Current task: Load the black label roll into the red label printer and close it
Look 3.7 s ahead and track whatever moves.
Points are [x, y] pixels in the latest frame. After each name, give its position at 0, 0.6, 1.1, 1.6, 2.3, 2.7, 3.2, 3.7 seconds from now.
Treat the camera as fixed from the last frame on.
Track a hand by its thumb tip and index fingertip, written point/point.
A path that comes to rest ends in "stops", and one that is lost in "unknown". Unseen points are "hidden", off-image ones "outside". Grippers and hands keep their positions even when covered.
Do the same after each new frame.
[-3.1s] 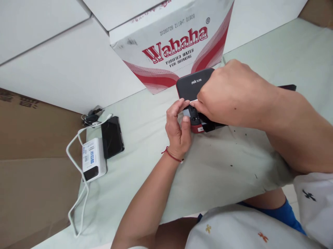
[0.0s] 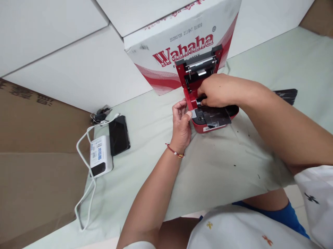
black label roll: [208, 103] [203, 99] [244, 107] [238, 122] stops
black label roll with crinkled tail: [286, 96] [286, 96] [286, 96] [286, 96] [283, 103] [258, 103] [198, 104] [195, 107]
right hand: [205, 102]/[201, 101] [207, 96]/[209, 92] [242, 101]/[242, 99] [256, 96]/[258, 91] [279, 103]/[277, 97] unknown

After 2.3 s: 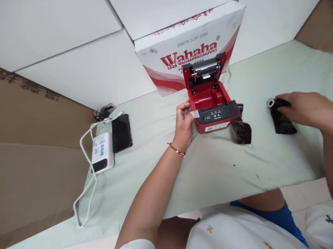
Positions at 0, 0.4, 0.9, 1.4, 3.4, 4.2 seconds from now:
black label roll with crinkled tail: [280, 107] [258, 105] [208, 101] [206, 103] [205, 110] hidden
left hand: [195, 110]/[189, 105] [195, 110]/[189, 105] [195, 109]/[189, 105] [195, 110]/[189, 105] [221, 131]/[227, 125] [219, 133]/[226, 125]

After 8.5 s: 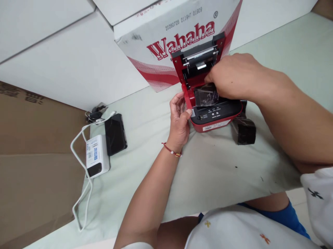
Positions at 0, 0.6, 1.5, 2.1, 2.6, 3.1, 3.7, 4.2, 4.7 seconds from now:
black label roll with crinkled tail: [207, 95] [208, 99] [208, 101] [208, 101] [208, 101] [209, 102] [208, 102] [210, 101] [203, 81]
right hand: [215, 83]/[209, 87] [217, 91]/[205, 91] [216, 89]/[204, 93] [217, 90]/[204, 94] [218, 90]/[204, 91] [218, 93]/[204, 93] [219, 94]/[206, 96] [224, 91]/[202, 97] [208, 93]/[226, 89]

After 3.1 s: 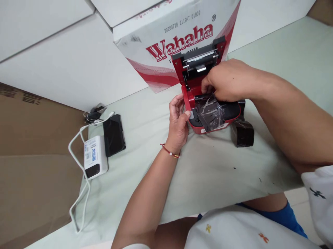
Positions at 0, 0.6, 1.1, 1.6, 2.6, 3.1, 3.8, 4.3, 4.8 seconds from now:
black label roll: [242, 127] [242, 127] [242, 127] [242, 127] [242, 127] [242, 127] [242, 127] [254, 115] [205, 99]
black label roll with crinkled tail: [207, 103] [207, 103] [209, 102] [202, 83] [200, 94] [246, 119] [227, 146] stops
right hand: [216, 94]/[203, 94] [217, 96]/[205, 97] [222, 92]/[201, 99] [207, 95]/[224, 91] [206, 99]/[209, 103] [217, 146]/[206, 128] [254, 103]/[246, 95] [244, 115]/[237, 110] [209, 95]/[203, 95]

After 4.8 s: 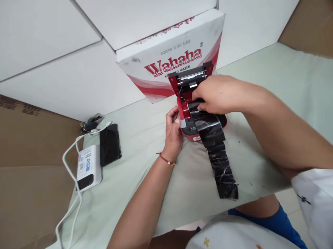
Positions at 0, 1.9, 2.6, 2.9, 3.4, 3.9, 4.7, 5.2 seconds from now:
black label roll: [198, 109] [201, 123] [201, 123] [201, 123] [201, 123] [198, 114] [235, 104] [233, 108]
left hand: [179, 117]/[178, 108] [175, 115]/[179, 104] [184, 121]/[177, 105] [185, 122]/[174, 103] [188, 123]/[164, 105] [185, 122]/[179, 112] stops
right hand: [201, 105]/[196, 106] [213, 109]/[210, 115] [218, 146]/[213, 142] [244, 140]/[234, 146] [217, 102]/[222, 114] [198, 110]/[204, 107] [229, 87]/[233, 95] unknown

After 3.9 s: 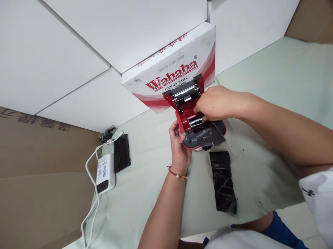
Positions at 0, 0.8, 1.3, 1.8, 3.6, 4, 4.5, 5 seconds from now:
black label roll: [198, 122] [234, 110] [231, 115] stops
black label roll with crinkled tail: [220, 160] [220, 160] hidden hidden [198, 124] [198, 124] [197, 123] [196, 122]
left hand: [184, 132]/[179, 122] [182, 132]/[178, 122] [183, 132]/[178, 122] [182, 130]/[179, 122] [179, 132]/[177, 122] [172, 132]/[181, 124] [183, 133]/[166, 117] [185, 132]/[175, 118]
right hand: [198, 118]/[204, 114] [227, 93]/[234, 100] unknown

